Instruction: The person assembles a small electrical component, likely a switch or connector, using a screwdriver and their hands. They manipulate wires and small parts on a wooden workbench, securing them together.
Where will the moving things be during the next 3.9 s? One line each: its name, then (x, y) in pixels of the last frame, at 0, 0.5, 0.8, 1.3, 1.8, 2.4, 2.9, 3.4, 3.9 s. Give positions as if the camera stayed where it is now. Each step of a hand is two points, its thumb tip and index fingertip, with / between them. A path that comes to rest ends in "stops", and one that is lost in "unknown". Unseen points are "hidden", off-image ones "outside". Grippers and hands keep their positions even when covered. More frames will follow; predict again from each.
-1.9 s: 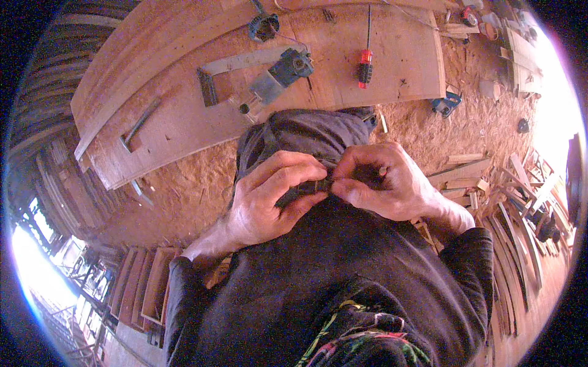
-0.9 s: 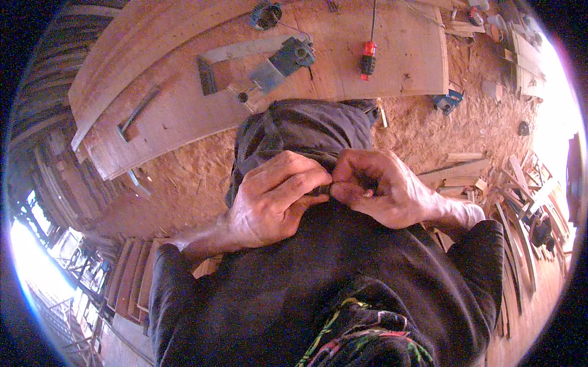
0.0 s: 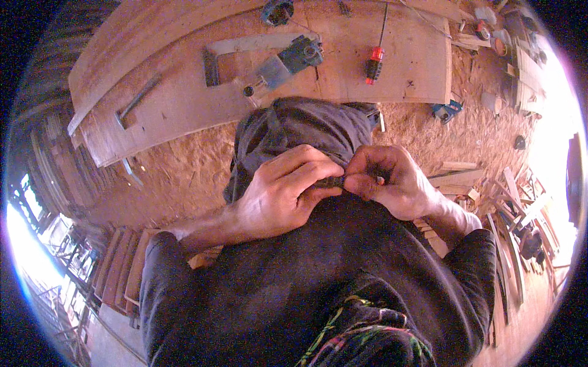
small switch housing with metal rim: (325, 182) (330, 174) (325, 173) (323, 177) (314, 187) (318, 196) (317, 212) (314, 203) (308, 147)
black switch base with terminals: (339, 182) (339, 174) (343, 174) (346, 182) (335, 186) (330, 195) (333, 214) (345, 209) (364, 146)
slim red tester screwdriver: (379, 179) (380, 169) (393, 168) (396, 179) (396, 178) (391, 181) (374, 199) (382, 198) (403, 163)
left hand: (333, 191)/(337, 171) (337, 181)/(340, 164) (339, 188)/(341, 162) (332, 198)/(338, 162) (317, 199)/(322, 173) (319, 211)/(322, 182) (314, 223)/(315, 202) (309, 215)/(317, 195) (300, 164)/(317, 134)
right hand: (350, 186)/(349, 186) (353, 176)/(350, 177) (360, 179)/(358, 176) (360, 185)/(359, 181) (356, 194)/(358, 189) (341, 211)/(337, 179) (341, 230)/(345, 206) (346, 226)/(357, 203) (350, 177)/(353, 145)

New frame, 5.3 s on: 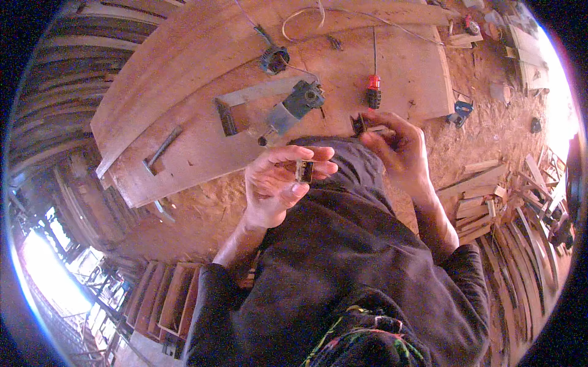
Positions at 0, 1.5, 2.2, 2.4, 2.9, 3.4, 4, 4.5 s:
small switch housing with metal rim: (304, 172) (378, 301) (338, 150) (329, 142) (334, 173) (424, 294) (298, 135) (298, 116)
black switch base with terminals: (358, 124) (343, 93) (345, 85) stops
slim red tester screwdriver: hidden (385, 123) (374, 131) (370, 134) (364, 109) (369, 111) (395, 63) (396, 68)
left hand: (304, 189)/(306, 149) (360, 305)/(385, 275) (339, 177)/(336, 126) (334, 166)/(323, 114) (341, 211)/(343, 153) (380, 314)/(430, 274) (291, 154)/(298, 115) (296, 135)/(293, 99)
right hand: (363, 139)/(361, 123) (352, 98)/(353, 84) (361, 85)/(364, 82) (373, 94)/(373, 94) (353, 129)/(355, 123) (358, 125)/(360, 121) (391, 74)/(396, 68) (349, 91)/(354, 78)

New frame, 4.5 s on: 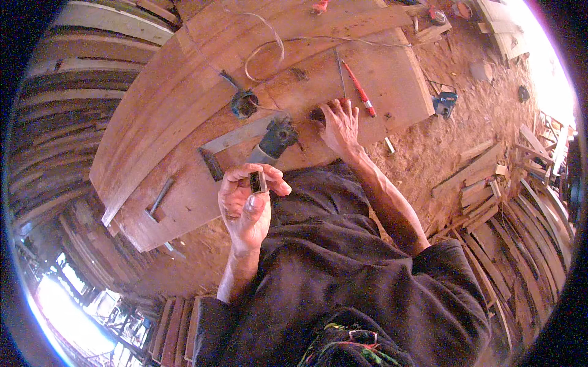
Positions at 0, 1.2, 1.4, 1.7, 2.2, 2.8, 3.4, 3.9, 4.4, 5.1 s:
small switch housing with metal rim: (258, 182) (284, 184) (285, 184) (289, 181) (290, 183) (304, 185) (299, 180) (298, 181) (272, 166) (204, 161)
black switch base with terminals: (316, 115) (306, 165) (306, 166) (307, 164) (306, 168) (313, 164) (312, 155) (310, 158) (305, 161) (262, 197)
left hand: (257, 202)/(252, 164) (286, 201)/(278, 168) (287, 199)/(279, 167) (291, 195)/(282, 164) (294, 197)/(284, 167) (307, 199)/(301, 171) (303, 193)/(295, 164) (302, 196)/(293, 166) (274, 178)/(262, 150) (210, 168)/(200, 151)
right hand: (321, 119)/(324, 105) (304, 181)/(302, 156) (305, 180)/(304, 145) (309, 175)/(313, 151) (317, 170)/(319, 161) (324, 163)/(329, 154) (314, 175)/(327, 148) (321, 167)/(326, 154) (306, 172)/(314, 149) (282, 211)/(285, 189)

